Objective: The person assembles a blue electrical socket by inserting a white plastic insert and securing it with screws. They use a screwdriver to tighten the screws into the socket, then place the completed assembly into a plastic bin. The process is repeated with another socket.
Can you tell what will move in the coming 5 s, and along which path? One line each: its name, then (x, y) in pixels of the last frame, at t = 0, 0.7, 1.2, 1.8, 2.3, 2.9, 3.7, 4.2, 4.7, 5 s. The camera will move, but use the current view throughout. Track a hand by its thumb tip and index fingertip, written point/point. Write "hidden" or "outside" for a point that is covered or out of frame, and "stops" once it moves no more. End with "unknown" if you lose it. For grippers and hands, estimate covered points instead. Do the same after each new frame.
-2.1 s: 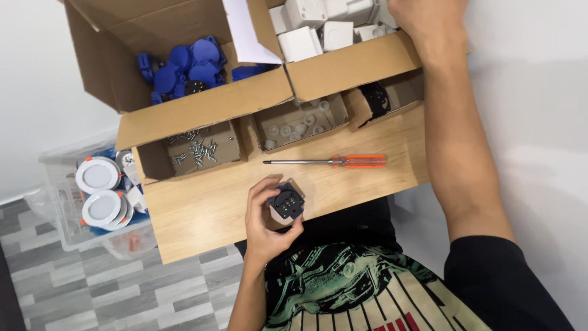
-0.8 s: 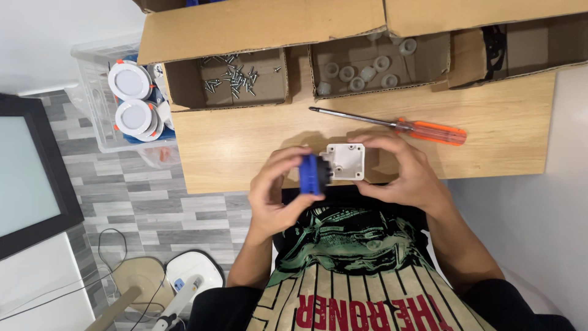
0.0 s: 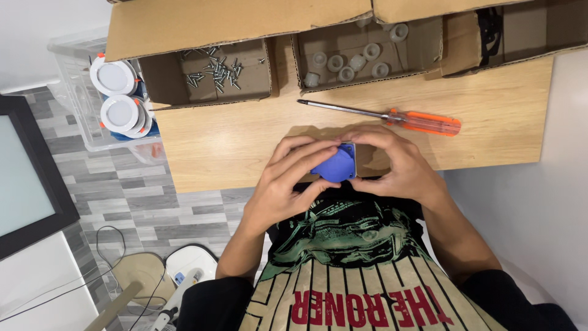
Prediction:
white square socket housing: (350, 160) (349, 160) (346, 160) (339, 163) (337, 163) (340, 167) (336, 157) (345, 153) stops
small white threaded insert: hidden hidden hidden hidden hidden hidden (391, 160) (381, 167) (364, 167) (363, 171)
left hand: (340, 180)/(337, 147) (346, 186)/(341, 150) (344, 186)/(342, 149) (345, 182)/(341, 157) (331, 181)/(338, 155) (336, 193)/(335, 180) (353, 188)/(339, 173) (356, 180)/(353, 168) (356, 182)/(336, 167) (356, 186)/(335, 171)
right hand: (340, 173)/(346, 136) (342, 173)/(346, 136) (341, 180)/(345, 136) (311, 92)/(322, 96) (317, 60)/(324, 69) (344, 69)/(332, 75) (390, 169)/(391, 156) (379, 173)/(380, 163) (367, 172)/(368, 165) (365, 173)/(365, 167)

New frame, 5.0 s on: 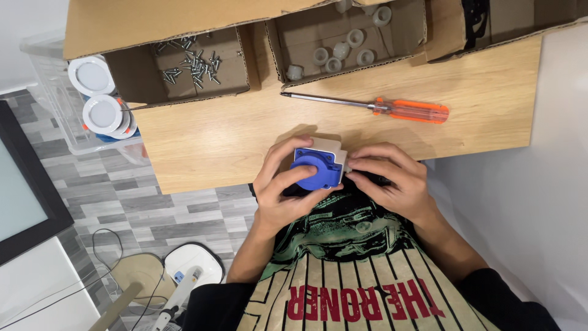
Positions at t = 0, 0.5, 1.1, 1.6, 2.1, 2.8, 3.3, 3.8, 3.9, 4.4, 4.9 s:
blue socket with flip lid: (318, 170) (323, 187) (312, 182) (310, 196) (299, 194) (308, 189) (324, 188) (310, 187) (310, 187) (305, 167) (315, 160)
white square socket housing: (326, 151) (328, 158) (320, 155) (318, 164) (313, 164) (324, 158) (324, 154) (314, 154) (315, 154) (310, 140) (316, 148)
small white threaded insert: (348, 165) (354, 167) (344, 168) (345, 169) (347, 170) (355, 166) (349, 165) (342, 163) (343, 161) (329, 155) hidden
orange-handled screwdriver: (379, 107) (379, 107) (379, 107) (379, 107) (379, 107) (379, 107) (379, 107) (379, 107) (379, 107) (377, 112) (449, 128)
left hand: (341, 182)/(317, 168) (342, 191)/(326, 193) (330, 189)/(314, 186) (319, 201)/(312, 206) (314, 203)/(296, 201) (325, 199)/(307, 195) (334, 193)/(330, 199) (327, 187)/(313, 198) (328, 186)/(313, 196) (326, 180)/(300, 170) (336, 175)/(307, 161)
right hand: (350, 168)/(349, 162) (353, 170)/(353, 159) (341, 180)/(344, 158) (346, 166)/(360, 190) (343, 182)/(346, 165) (353, 179)/(355, 154) (355, 144)/(358, 174) (340, 172)/(335, 152) (342, 165)/(337, 154) (398, 121)/(406, 108) (537, 159)/(547, 126)

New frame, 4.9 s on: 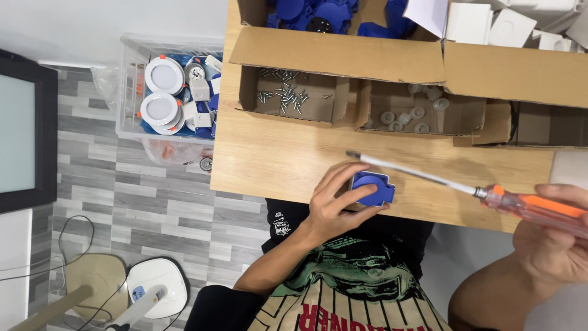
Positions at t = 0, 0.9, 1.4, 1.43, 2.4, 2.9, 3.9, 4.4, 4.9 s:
orange-handled screwdriver: (487, 194) (362, 99) (480, 158) (482, 161) (477, 193) (468, 191) (440, 186) (446, 194) (424, 193)
small metal screw: hidden hidden (333, 132) (335, 136) (347, 187) (362, 185) (405, 180) (419, 182) (400, 181)
left hand: (386, 207)/(373, 187) (388, 203)/(372, 180) (333, 181)/(321, 160) (330, 178)/(318, 158) (352, 190)/(348, 185) (388, 208)/(381, 196) (393, 205)/(379, 184) stops
right hand: (560, 232)/(569, 208) (383, 115)/(390, 104) (568, 178)/(543, 154) (573, 183)/(539, 161) (566, 213)/(521, 184) unknown

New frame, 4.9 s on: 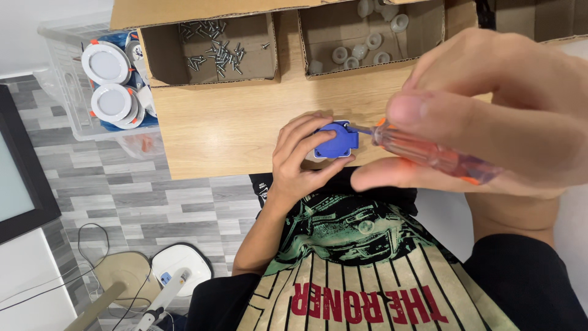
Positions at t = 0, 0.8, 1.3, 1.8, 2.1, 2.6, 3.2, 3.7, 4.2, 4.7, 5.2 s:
orange-handled screwdriver: (381, 133) (445, 135) (375, 127) (380, 130) (404, 158) (430, 165) (427, 176) (366, 144) (366, 134) (411, 185) (357, 139)
right hand: (434, 127)/(405, 107) (388, 123)/(411, 60) (367, 130)/(420, 59) (414, 141)/(399, 111) (349, 144)/(371, 116) (396, 147)/(386, 119) (412, 168)/(370, 137) (368, 174)/(366, 124) (369, 166)/(382, 103) (409, 190)/(369, 155) (375, 176)/(387, 114)

